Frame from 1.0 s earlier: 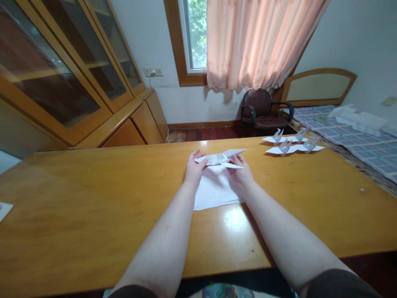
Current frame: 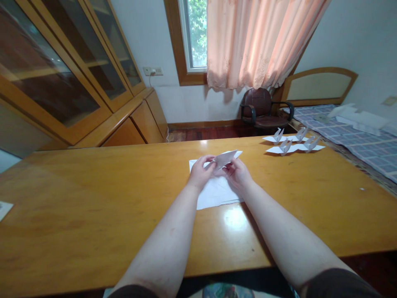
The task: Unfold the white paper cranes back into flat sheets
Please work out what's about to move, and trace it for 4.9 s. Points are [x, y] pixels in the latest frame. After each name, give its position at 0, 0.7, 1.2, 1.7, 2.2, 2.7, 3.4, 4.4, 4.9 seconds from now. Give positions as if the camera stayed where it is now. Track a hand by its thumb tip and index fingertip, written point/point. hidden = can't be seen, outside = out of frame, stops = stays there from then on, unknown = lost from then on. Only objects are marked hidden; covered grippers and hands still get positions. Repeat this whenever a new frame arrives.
left hand: [215, 164]/[215, 159] [214, 163]/[210, 157] [213, 163]/[211, 156] [208, 158]/[207, 154] [212, 160]/[212, 160] [213, 164]/[214, 160] [217, 164]/[211, 163] [224, 170]/[215, 163] [213, 162]/[207, 163]
right hand: [231, 157]/[229, 157] [221, 162]/[221, 161] [219, 164]/[221, 163] [223, 162]/[225, 164] [225, 160]/[229, 164] [218, 166]/[221, 165] [222, 164]/[226, 166] [219, 167]/[222, 161] [225, 161]/[226, 159]

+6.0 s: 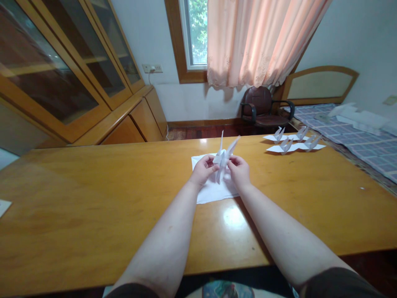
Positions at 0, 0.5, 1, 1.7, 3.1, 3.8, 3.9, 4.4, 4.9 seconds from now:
white paper crane (opens to a creased sheet): [223, 159] [224, 160] [221, 159] [217, 159] [220, 168] [221, 171] [222, 177] [226, 172] [224, 172]
left hand: [220, 166]/[217, 161] [220, 164]/[219, 159] [217, 161]/[214, 161] [197, 152]/[198, 153] [207, 160]/[210, 161] [214, 169]/[213, 159] [215, 169]/[215, 161] [211, 168]/[218, 159] [211, 162]/[210, 162]
right hand: [225, 160]/[226, 159] [224, 162]/[227, 160] [228, 158]/[228, 157] [238, 153]/[238, 153] [229, 159]/[232, 153] unknown

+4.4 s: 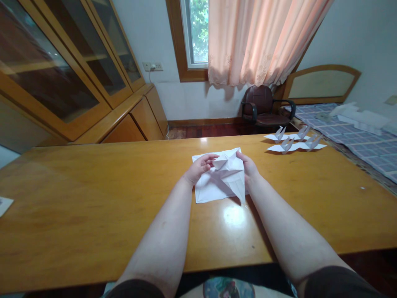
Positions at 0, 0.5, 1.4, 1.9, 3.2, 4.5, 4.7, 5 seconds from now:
white paper crane (opens to a creased sheet): [227, 171] [224, 171] [220, 166] [221, 168] [220, 174] [216, 180] [218, 165] [241, 152]
left hand: [212, 167]/[219, 158] [212, 161]/[211, 161] [201, 153]/[200, 156] [203, 152]/[204, 155] [206, 157]/[202, 153] [211, 160]/[209, 150] [199, 151]/[198, 146] [201, 152]/[200, 151]
right hand: [235, 152]/[225, 157] [234, 154]/[227, 155] [235, 155]/[228, 153] [231, 157]/[227, 154] [240, 151]/[227, 155] [222, 170]/[219, 167] [228, 158]/[229, 159] [236, 153]/[238, 155]

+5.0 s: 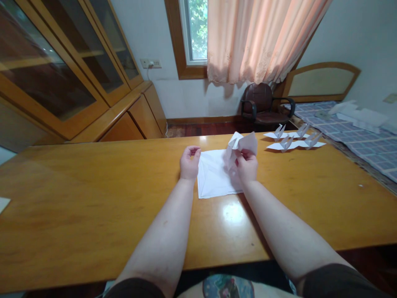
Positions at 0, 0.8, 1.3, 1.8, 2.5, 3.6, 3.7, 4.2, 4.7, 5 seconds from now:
white paper crane (opens to a creased sheet): [240, 150] [226, 163] [218, 158] [218, 158] [218, 162] [220, 170] stops
left hand: [200, 151]/[199, 149] [217, 161]/[220, 158] [208, 151]/[207, 147] [206, 154]/[206, 150] [204, 153]/[202, 151] [205, 164]/[199, 152] [205, 165]/[198, 150] [221, 175]/[218, 161] [220, 174]/[218, 161] [217, 171]/[220, 164]
right hand: [235, 151]/[237, 153] [221, 161]/[222, 159] [227, 161]/[225, 153] unknown

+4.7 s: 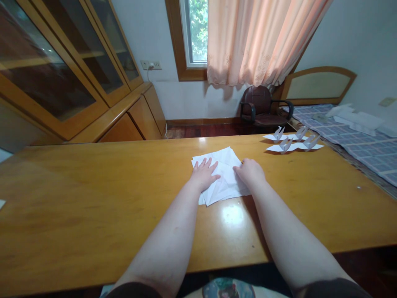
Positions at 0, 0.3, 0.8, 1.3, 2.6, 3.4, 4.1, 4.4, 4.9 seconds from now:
white paper crane: [310, 144] [310, 144] [310, 144] [310, 144] [310, 144] [310, 144] [334, 148] [326, 158] [222, 164]
left hand: [220, 176]/[218, 163] [217, 173]/[220, 166] [203, 165]/[198, 156] [202, 163]/[197, 157] [223, 189]/[217, 162] [216, 169]/[211, 159] [216, 169]/[211, 159] [208, 160]/[209, 156] [212, 160]/[215, 156]
right hand: [235, 166]/[242, 163] [218, 173]/[217, 162] [225, 166]/[236, 156] [237, 160]/[240, 156] [229, 163]/[235, 154] [309, 149]/[323, 152] [336, 152]/[333, 149] [326, 161]/[327, 160] [228, 162]/[228, 163]

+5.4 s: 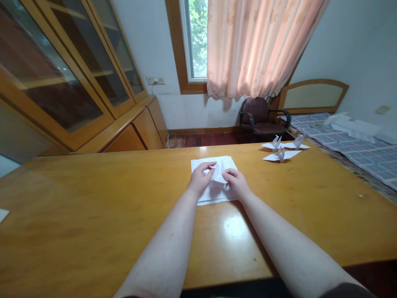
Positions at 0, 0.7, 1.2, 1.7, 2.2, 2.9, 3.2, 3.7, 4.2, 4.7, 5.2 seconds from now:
white paper crane: [219, 172] [218, 178] [216, 180] [222, 168] [223, 165] [220, 166] [224, 165] [221, 165] [219, 163] [221, 163] [223, 165]
left hand: [214, 169]/[216, 163] [213, 167]/[215, 172] [213, 167]/[212, 171] [218, 175]/[218, 164] [216, 171]/[216, 171] [218, 173]/[215, 174] [220, 173]/[219, 173] [221, 174]/[221, 173] [215, 172]/[214, 160] [216, 169]/[217, 168] [216, 169]/[216, 169]
right hand: [223, 174]/[225, 180] [220, 177]/[221, 180] [220, 176]/[220, 179] [229, 168]/[229, 167] [226, 170]/[231, 162] [221, 174]/[221, 171] [226, 170]/[225, 169] [226, 170]/[226, 167] [222, 172]/[223, 167] [222, 173]/[224, 172] [225, 172]/[224, 171]

